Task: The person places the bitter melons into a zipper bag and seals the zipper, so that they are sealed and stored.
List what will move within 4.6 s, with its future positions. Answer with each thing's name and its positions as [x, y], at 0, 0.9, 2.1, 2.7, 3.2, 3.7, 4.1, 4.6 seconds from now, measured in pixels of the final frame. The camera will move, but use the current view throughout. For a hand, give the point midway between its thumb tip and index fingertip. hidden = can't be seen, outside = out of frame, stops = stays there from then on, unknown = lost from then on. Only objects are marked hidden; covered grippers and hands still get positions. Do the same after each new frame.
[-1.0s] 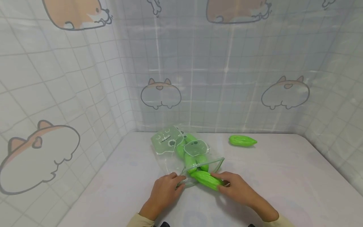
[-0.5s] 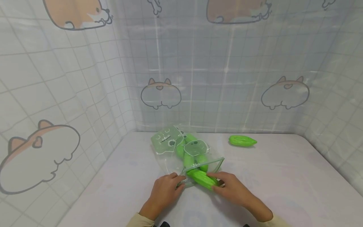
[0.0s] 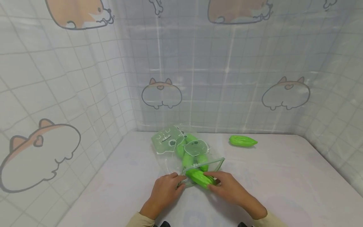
green bitter melon: [200, 178] [199, 177] [196, 176] [192, 174] [188, 172] [187, 171] [186, 171] [184, 169]
right hand: [200, 182] [203, 182] [202, 190] [196, 190] [193, 189] [192, 189] stops

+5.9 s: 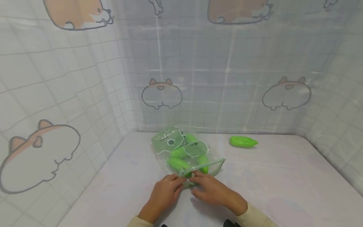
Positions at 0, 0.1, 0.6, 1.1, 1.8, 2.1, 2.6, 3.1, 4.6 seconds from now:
right hand: [185, 187] [185, 188] [190, 186] [214, 171] [232, 158] [236, 152] [241, 147] [244, 144] [252, 139]

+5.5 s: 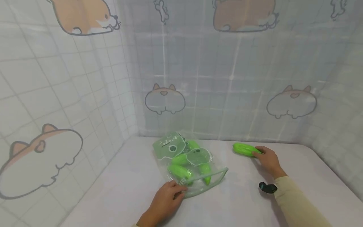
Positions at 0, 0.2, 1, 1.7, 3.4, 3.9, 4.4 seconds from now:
green bitter melon: [247, 150] [247, 151] [247, 150] [248, 150] [254, 151] [254, 152] [252, 153]

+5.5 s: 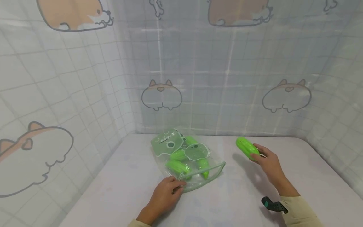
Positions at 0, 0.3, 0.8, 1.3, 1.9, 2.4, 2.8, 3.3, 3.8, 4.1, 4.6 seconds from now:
green bitter melon: [248, 149] [245, 151] [242, 152] [236, 156] [233, 162] [230, 166] [228, 170] [225, 177] [221, 181] [219, 182] [216, 182]
right hand: [249, 149] [246, 151] [243, 153] [236, 158] [233, 166] [230, 169] [228, 173] [226, 181] [222, 184] [219, 185] [214, 185]

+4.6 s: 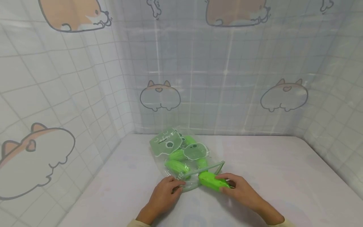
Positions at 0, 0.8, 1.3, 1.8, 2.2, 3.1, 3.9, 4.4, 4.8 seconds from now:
green bitter melon: [214, 182] [211, 182] [210, 182] [208, 182] [205, 181] [201, 178] [199, 174] stops
right hand: [213, 185] [211, 185] [208, 185] [206, 186] [203, 188] [202, 187] [200, 183] [198, 182] [200, 186]

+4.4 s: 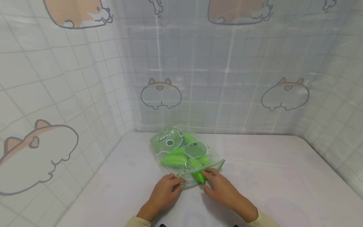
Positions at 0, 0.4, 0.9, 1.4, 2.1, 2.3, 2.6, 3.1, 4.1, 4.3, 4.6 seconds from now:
left hand: [179, 186] [179, 186] [179, 186] [179, 186] [179, 187] [179, 187] [179, 187] [176, 192] [173, 198] stops
right hand: [198, 180] [200, 184] [197, 190] [194, 189] [193, 188] [193, 188] [194, 190] [192, 191] [187, 186] [186, 186] [183, 184]

